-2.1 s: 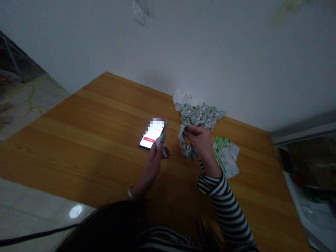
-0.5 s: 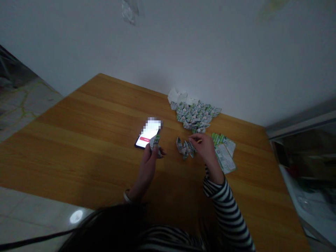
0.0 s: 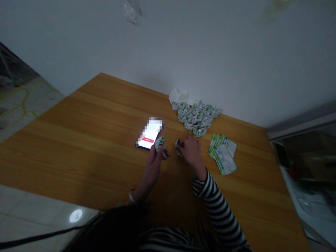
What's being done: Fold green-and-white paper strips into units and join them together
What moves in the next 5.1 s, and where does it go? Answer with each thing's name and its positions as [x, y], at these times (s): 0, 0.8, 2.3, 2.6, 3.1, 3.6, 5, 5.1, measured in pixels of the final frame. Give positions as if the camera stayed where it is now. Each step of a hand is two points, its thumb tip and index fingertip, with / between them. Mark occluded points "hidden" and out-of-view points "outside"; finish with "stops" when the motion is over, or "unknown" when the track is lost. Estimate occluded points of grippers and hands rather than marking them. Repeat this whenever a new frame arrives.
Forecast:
stack of nested folded paper units: [161, 146] [169, 147] [171, 149] [172, 149] [173, 150] [175, 150] stops
folded green-and-white paper unit: [178, 147] [179, 148] [182, 151] [183, 152] [183, 152] [183, 154] [183, 151] [182, 151]
left hand: [162, 147]/[165, 148] [171, 151]/[171, 142] [173, 155]/[174, 144] [174, 156]/[175, 145] [175, 157]/[176, 146] [171, 154]/[176, 146] [171, 151]/[173, 139] [172, 151]/[176, 140]
right hand: [180, 146]/[182, 146] [178, 150]/[178, 149] [179, 153]/[178, 151] [180, 155]/[178, 151] [180, 155]/[178, 152] [181, 155]/[179, 150] [184, 152]/[181, 155] [180, 155]/[179, 153]

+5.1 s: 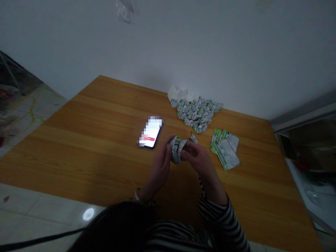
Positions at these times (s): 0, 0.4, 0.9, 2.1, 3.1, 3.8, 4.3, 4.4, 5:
stack of nested folded paper units: [175, 149] [175, 146] [175, 146] [175, 146] [174, 146] [166, 149] [164, 147] [165, 148] [169, 149]
folded green-and-white paper unit: hidden hidden hidden hidden hidden [189, 144] [188, 144] [189, 145] [197, 143]
left hand: [172, 147]/[175, 137] [174, 147]/[174, 138] [173, 147]/[173, 140] [176, 148]/[175, 141] [177, 149]/[175, 141] [169, 152]/[167, 143] [162, 145]/[162, 138] [162, 145]/[163, 138] [165, 146]/[167, 139]
right hand: [180, 151]/[179, 149] [175, 154]/[177, 147] [177, 154]/[179, 148] [177, 155]/[178, 149] [176, 155]/[177, 147] [167, 154]/[161, 154] [189, 147]/[188, 146] [190, 147]/[189, 145] [197, 149]/[197, 148]

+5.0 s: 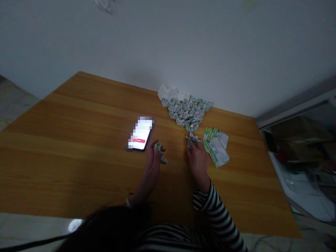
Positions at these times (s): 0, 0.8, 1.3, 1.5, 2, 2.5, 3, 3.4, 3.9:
stack of nested folded paper units: [161, 151] [168, 154] [173, 157] [173, 158] [175, 157] [174, 156] [174, 157] [175, 154] [166, 151]
folded green-and-white paper unit: [189, 143] [176, 148] [178, 154] [179, 154] [180, 156] [180, 155] [179, 156] hidden hidden
left hand: [156, 149]/[158, 141] [162, 149]/[166, 142] [170, 153]/[173, 146] [169, 153]/[173, 145] [171, 151]/[174, 144] [170, 153]/[172, 144] [172, 155]/[173, 145] [178, 159]/[176, 148] [169, 151]/[165, 143]
right hand: [190, 149]/[189, 148] [182, 156]/[179, 159] [180, 157]/[179, 163] [180, 157]/[179, 164] [183, 158]/[180, 163] [182, 158]/[179, 161] [181, 160]/[179, 164] [173, 162]/[173, 168] [199, 141]/[198, 142]

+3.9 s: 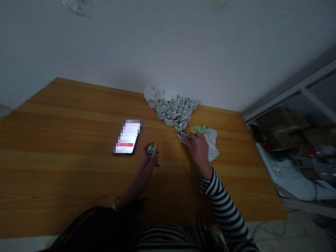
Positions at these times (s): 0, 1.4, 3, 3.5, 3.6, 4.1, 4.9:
stack of nested folded paper units: [153, 153] [159, 154] [160, 153] [163, 152] [164, 151] [167, 150] [158, 135]
folded green-and-white paper unit: [183, 139] [168, 154] hidden hidden hidden hidden hidden
folded green-and-white paper unit: [185, 136] [185, 136] [184, 138] [172, 150] [173, 151] [170, 151] hidden
green-and-white printed paper sheet: [212, 149] [212, 149] [212, 149] [212, 149] [212, 149] [212, 149] [205, 147]
left hand: [156, 152]/[153, 145] [148, 150]/[157, 143] [156, 146]/[158, 144] unknown
right hand: [188, 140]/[187, 140] [170, 154]/[166, 158] [187, 137]/[187, 139] [172, 153]/[171, 151] [173, 153]/[172, 152] [168, 157]/[167, 159] [207, 150]/[214, 142]

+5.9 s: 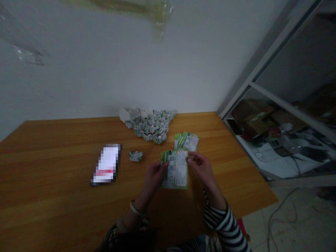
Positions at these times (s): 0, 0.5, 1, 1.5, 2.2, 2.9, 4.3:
green-and-white printed paper sheet: [175, 169] [170, 165] [173, 172] [139, 184] [124, 180] [125, 179] [133, 184]
green-and-white printed paper sheet: hidden hidden [149, 184] [140, 195] stops
left hand: [171, 163]/[170, 172] [167, 161]/[170, 164] [149, 176]/[150, 180] [149, 186]/[154, 183] [137, 177]/[142, 172] [136, 175]/[139, 171] [150, 177]/[151, 178]
right hand: [188, 159]/[188, 155] [183, 165]/[180, 152] [188, 161]/[188, 163] [169, 174]/[164, 169] [154, 178]/[156, 178] [155, 172]/[157, 182] [158, 167]/[156, 172]

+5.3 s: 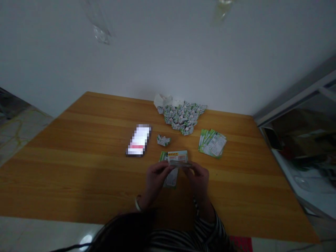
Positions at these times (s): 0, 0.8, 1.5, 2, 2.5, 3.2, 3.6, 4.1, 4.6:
green-and-white printed paper sheet: [178, 158] [177, 155] [176, 157] [176, 156] [180, 160] [179, 162] [172, 162] [178, 159] [181, 165]
left hand: [174, 166]/[174, 168] [171, 156]/[175, 153] [172, 158]/[177, 160] [174, 159]/[178, 160] [173, 161]/[169, 159] [174, 158]/[169, 156] [169, 154]/[166, 150] [175, 157]/[176, 159] [174, 162]/[172, 159]
right hand: [183, 167]/[182, 167] [185, 155]/[183, 162] [184, 156]/[183, 163] [183, 155]/[185, 160] [181, 154]/[181, 161] [182, 157]/[180, 162] [178, 160]/[174, 164] [183, 157]/[181, 162] [183, 159]/[185, 164]

